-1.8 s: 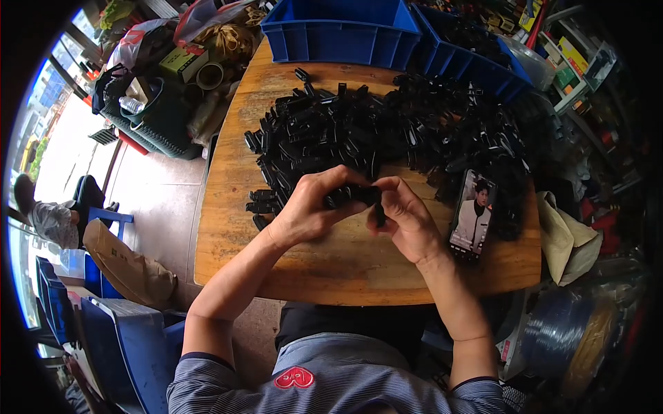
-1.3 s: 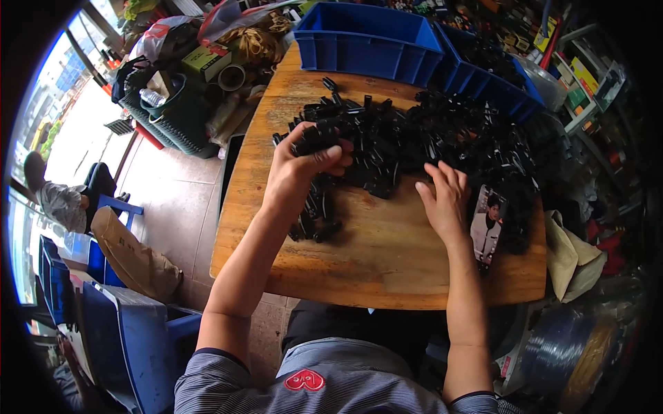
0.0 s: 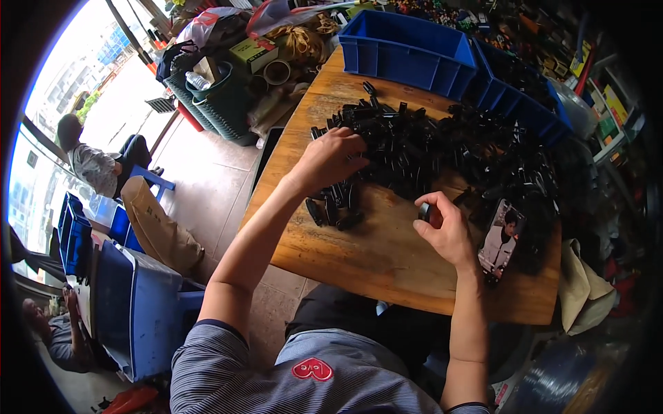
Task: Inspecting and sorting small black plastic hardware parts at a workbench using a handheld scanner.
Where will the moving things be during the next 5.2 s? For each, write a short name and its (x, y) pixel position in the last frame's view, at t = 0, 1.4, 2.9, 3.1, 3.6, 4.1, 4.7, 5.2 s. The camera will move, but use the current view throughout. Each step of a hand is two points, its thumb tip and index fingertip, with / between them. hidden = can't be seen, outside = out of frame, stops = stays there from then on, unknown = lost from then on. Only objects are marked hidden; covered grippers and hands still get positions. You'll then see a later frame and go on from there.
small black plastic part: (425, 212) hidden hidden hidden hidden (445, 204) (420, 210) (435, 204)
left hand: (362, 163)/(361, 151) (430, 242)/(442, 237) (444, 247)/(444, 242) (445, 248)/(444, 243) (439, 244)/(439, 241) (403, 333)/(410, 328) (405, 300)/(411, 293) (386, 300)/(394, 292)
right hand: (418, 224)/(423, 202) (515, 193)/(518, 185) (482, 185)/(482, 177) (484, 182)/(485, 175) (468, 189)/(472, 185) (427, 205)/(431, 199) (412, 210)/(417, 206) (423, 204)/(427, 197)

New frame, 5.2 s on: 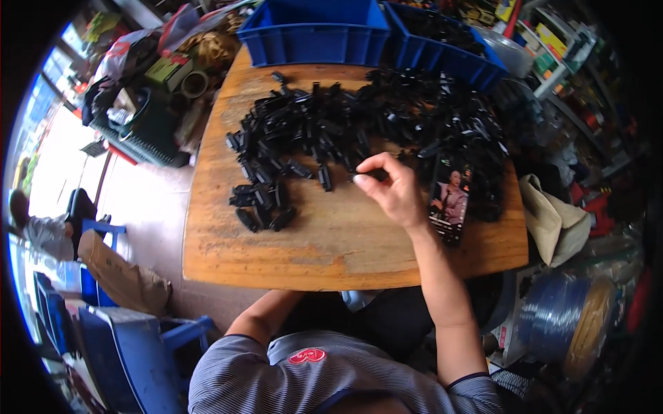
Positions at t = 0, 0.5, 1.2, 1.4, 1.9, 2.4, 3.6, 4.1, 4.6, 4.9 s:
small black plastic part: (374, 175) (355, 189) (358, 194) stops
small black plastic part: (419, 217) (419, 217) (419, 217) (419, 217) (402, 189) stops
left hand: (354, 282)/(360, 272) (299, 225)/(305, 207) (387, 266)/(407, 257) (386, 266)/(408, 257) (393, 236)/(407, 221) stops
right hand: (359, 179)/(361, 171) (348, 193)/(352, 182) (473, 182)/(471, 169) (476, 188)/(474, 176) (474, 240)/(474, 231) (462, 239)/(461, 230) (462, 241)/(464, 232) (461, 241)/(459, 230) (446, 242)/(442, 233) (456, 241)/(454, 231)

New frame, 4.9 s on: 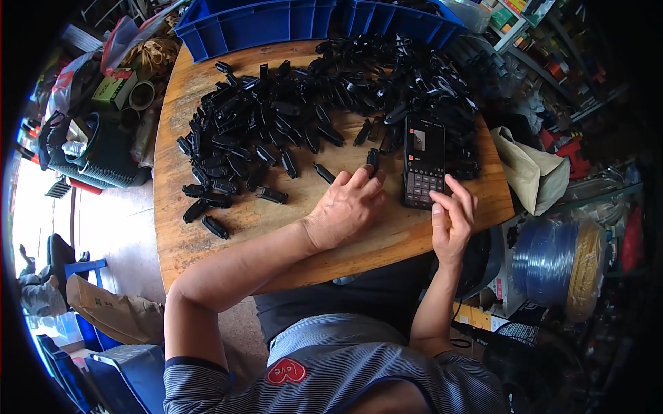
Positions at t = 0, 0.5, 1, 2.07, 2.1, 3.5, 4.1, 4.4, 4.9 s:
right hand: (436, 204)/(433, 194) (434, 196)/(430, 186) (434, 194)/(429, 181) (450, 183)/(447, 171) (450, 183)/(446, 171) (441, 195)/(437, 186) (447, 191)/(443, 183) (442, 191)/(437, 182) (441, 200)/(435, 191)

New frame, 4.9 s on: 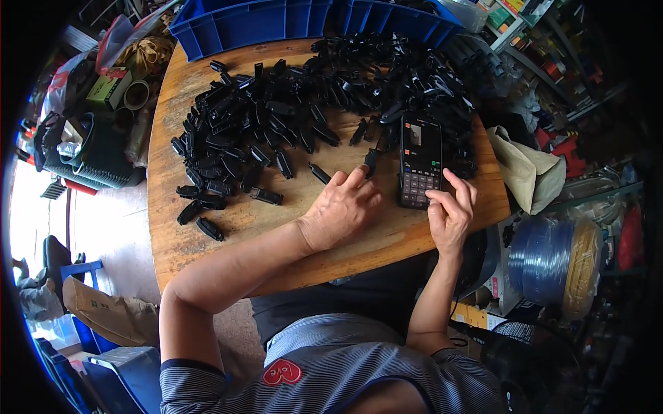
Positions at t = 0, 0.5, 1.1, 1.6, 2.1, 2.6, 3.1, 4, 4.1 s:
right hand: (438, 200)/(433, 192) (424, 186)/(418, 173) (442, 195)/(436, 185) (441, 201)/(434, 194) (431, 191)/(426, 182) (440, 200)/(434, 191) (446, 197)/(438, 186) (433, 195)/(427, 183) (436, 194)/(430, 182)

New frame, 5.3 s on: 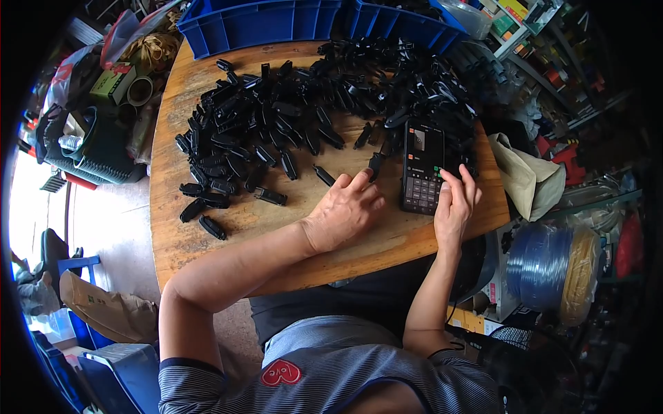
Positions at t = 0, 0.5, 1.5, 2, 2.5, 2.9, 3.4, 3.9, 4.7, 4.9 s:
black smartphone: (423, 169) (423, 169) (423, 169) (424, 166) (400, 135) (313, 118) (321, 124) (323, 124) (309, 117) (308, 118)
left hand: (365, 215)/(376, 199) (366, 217)/(374, 200) (367, 215)/(375, 199) (409, 200)/(404, 162) (383, 155)/(393, 145) (290, 146)/(310, 131) (291, 152)/(313, 138) (297, 155)/(317, 141) (275, 141)/(300, 131) (275, 142)/(301, 132)
right hand: (448, 185)/(444, 172) (451, 187)/(446, 175) (452, 188)/(448, 175) (444, 172)/(445, 171) (435, 141)/(420, 129) (354, 130)/(339, 112) (350, 150)/(347, 122) (350, 147)/(348, 122) (348, 177)/(339, 108) (350, 178)/(340, 106)

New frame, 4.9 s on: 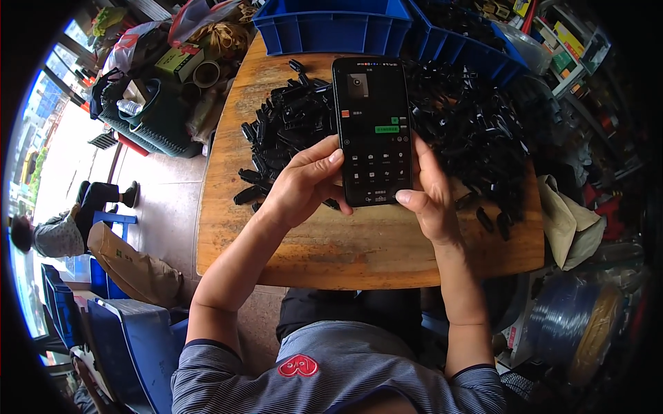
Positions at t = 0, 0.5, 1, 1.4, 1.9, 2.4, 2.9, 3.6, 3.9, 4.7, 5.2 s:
black smartphone: (373, 131) (383, 139) (386, 141) (388, 144) (363, 147) (335, 160) (288, 216) (278, 250) (288, 261) (280, 227) (326, 247)
left hand: (340, 148)/(364, 144) (360, 167)/(376, 150) (363, 171)/(379, 155) (362, 172)/(387, 168) (345, 191)/(384, 182) (331, 232)/(370, 196) (298, 287)/(297, 186) (238, 274)/(250, 208) (290, 305)/(270, 219) (253, 279)/(301, 234) (277, 274)/(343, 245)
right hand: (403, 194)/(403, 125) (395, 176)/(405, 135) (417, 167)/(408, 139) (426, 169)/(410, 141) (406, 190)/(390, 140) (379, 218)/(372, 145) (347, 260)/(332, 187) (327, 277)/(302, 217) (334, 293)/(302, 222) (356, 225)/(317, 211) (403, 162)/(346, 171)

